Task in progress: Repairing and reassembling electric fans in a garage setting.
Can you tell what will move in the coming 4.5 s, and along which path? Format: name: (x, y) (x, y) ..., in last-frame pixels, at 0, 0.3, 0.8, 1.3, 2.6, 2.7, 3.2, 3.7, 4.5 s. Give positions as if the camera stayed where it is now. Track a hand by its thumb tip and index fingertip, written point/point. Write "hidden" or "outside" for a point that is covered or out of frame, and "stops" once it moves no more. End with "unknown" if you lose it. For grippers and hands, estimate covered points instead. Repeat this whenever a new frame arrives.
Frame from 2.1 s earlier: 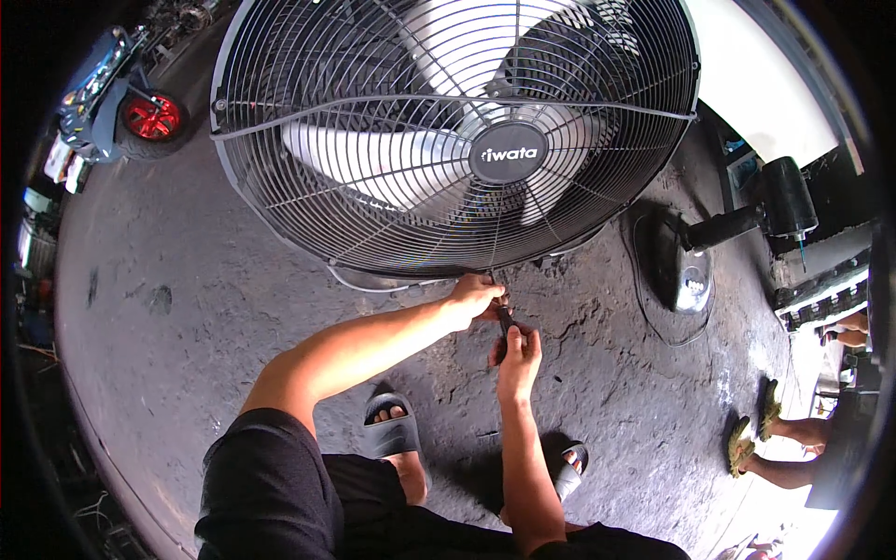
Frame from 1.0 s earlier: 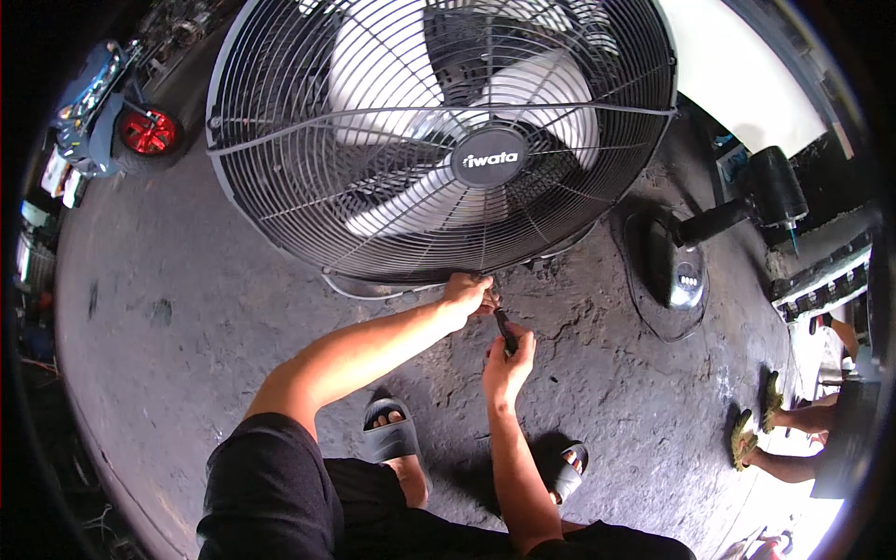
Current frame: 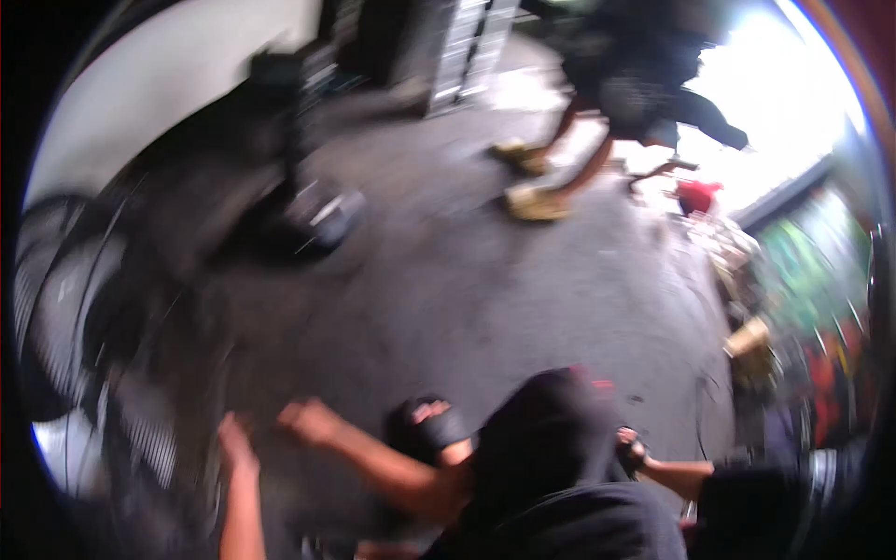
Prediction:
black-handled screwdriver: (304, 388) (347, 360) (300, 395) (229, 551) (213, 548) (213, 548) (212, 544) (218, 550) (216, 554)
left hand: (227, 412)/(246, 416) (316, 425)/(314, 429) (318, 445)/(304, 430) (227, 544)/(230, 534) (193, 534)/(203, 529) (192, 534)/(202, 529) (192, 535)/(200, 526) (195, 531)/(204, 530) (195, 538)/(204, 539)
right hand: (293, 428)/(283, 422) (363, 347)/(357, 352) (318, 380)/(309, 386) (248, 559)/(234, 554) (210, 546)/(210, 554) (209, 547)/(209, 554) (213, 551)/(204, 543) outside/(226, 551) (229, 554)/outside

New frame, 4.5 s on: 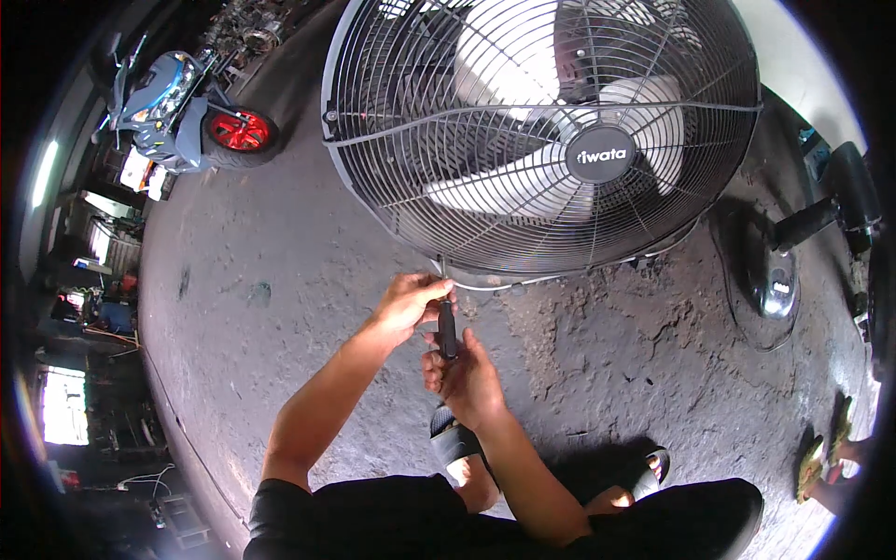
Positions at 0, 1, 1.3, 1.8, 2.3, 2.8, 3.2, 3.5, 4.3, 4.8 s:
black-handled screwdriver: (445, 312) (456, 310) (451, 312) (459, 312) (461, 306) (449, 301) (445, 291) (476, 301) (497, 332) (575, 345)
left hand: (450, 283)/(451, 291) (459, 277)/(459, 286) (453, 272)/(457, 283) (457, 269)/(463, 278) (462, 245)/(470, 259) (447, 244)/(456, 252) (439, 242)/(450, 252) (460, 246)/(479, 256) (474, 290)/(481, 298) (568, 379)/(574, 370)
right hand: (463, 333)/(438, 338) (449, 331)/(458, 334) (465, 326)/(450, 336) (463, 326)/(451, 334) (471, 301)/(457, 302) (457, 298)/(447, 295) (449, 289)/(437, 288) (476, 291)/(458, 294) (491, 349)/(502, 333) (554, 369)/(568, 337)

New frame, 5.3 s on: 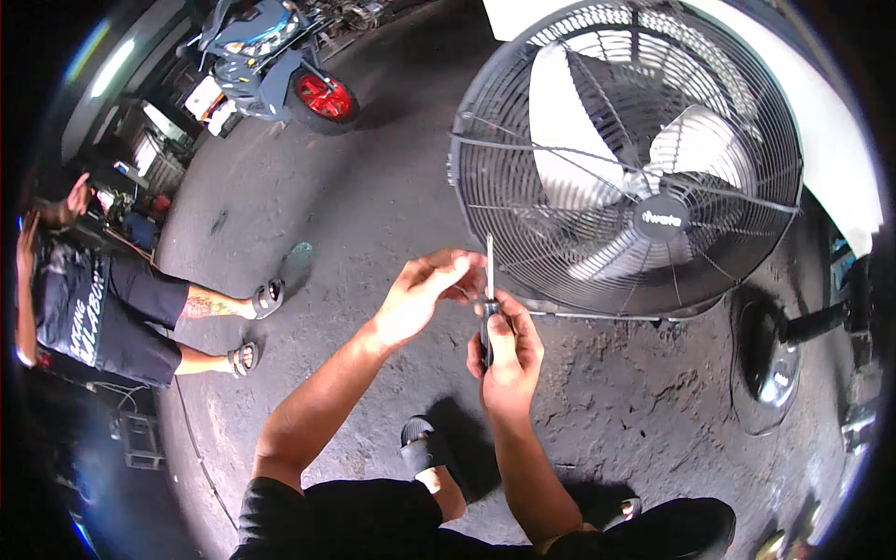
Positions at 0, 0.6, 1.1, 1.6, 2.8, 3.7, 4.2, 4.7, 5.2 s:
black-handled screwdriver: (490, 304) (474, 180) (476, 184) (476, 182) hidden hidden (509, 163) (504, 169) (514, 173)
left hand: (461, 256)/(484, 264) (500, 162)/(483, 99) (501, 163)/(488, 106) (506, 163)/(492, 119) (567, 196)/(581, 154) (550, 199)/(575, 174) (493, 143)/(486, 115) (495, 160)/(527, 173) (496, 154)/(530, 155)
right hand: (499, 315)/(498, 293) (465, 201)/(490, 173) (461, 199)/(490, 175) (484, 182)/(491, 159) (517, 198)/(538, 176) (530, 235)/(545, 209) (515, 202)/(525, 171) (491, 194)/(535, 187) (509, 227)/(532, 190)

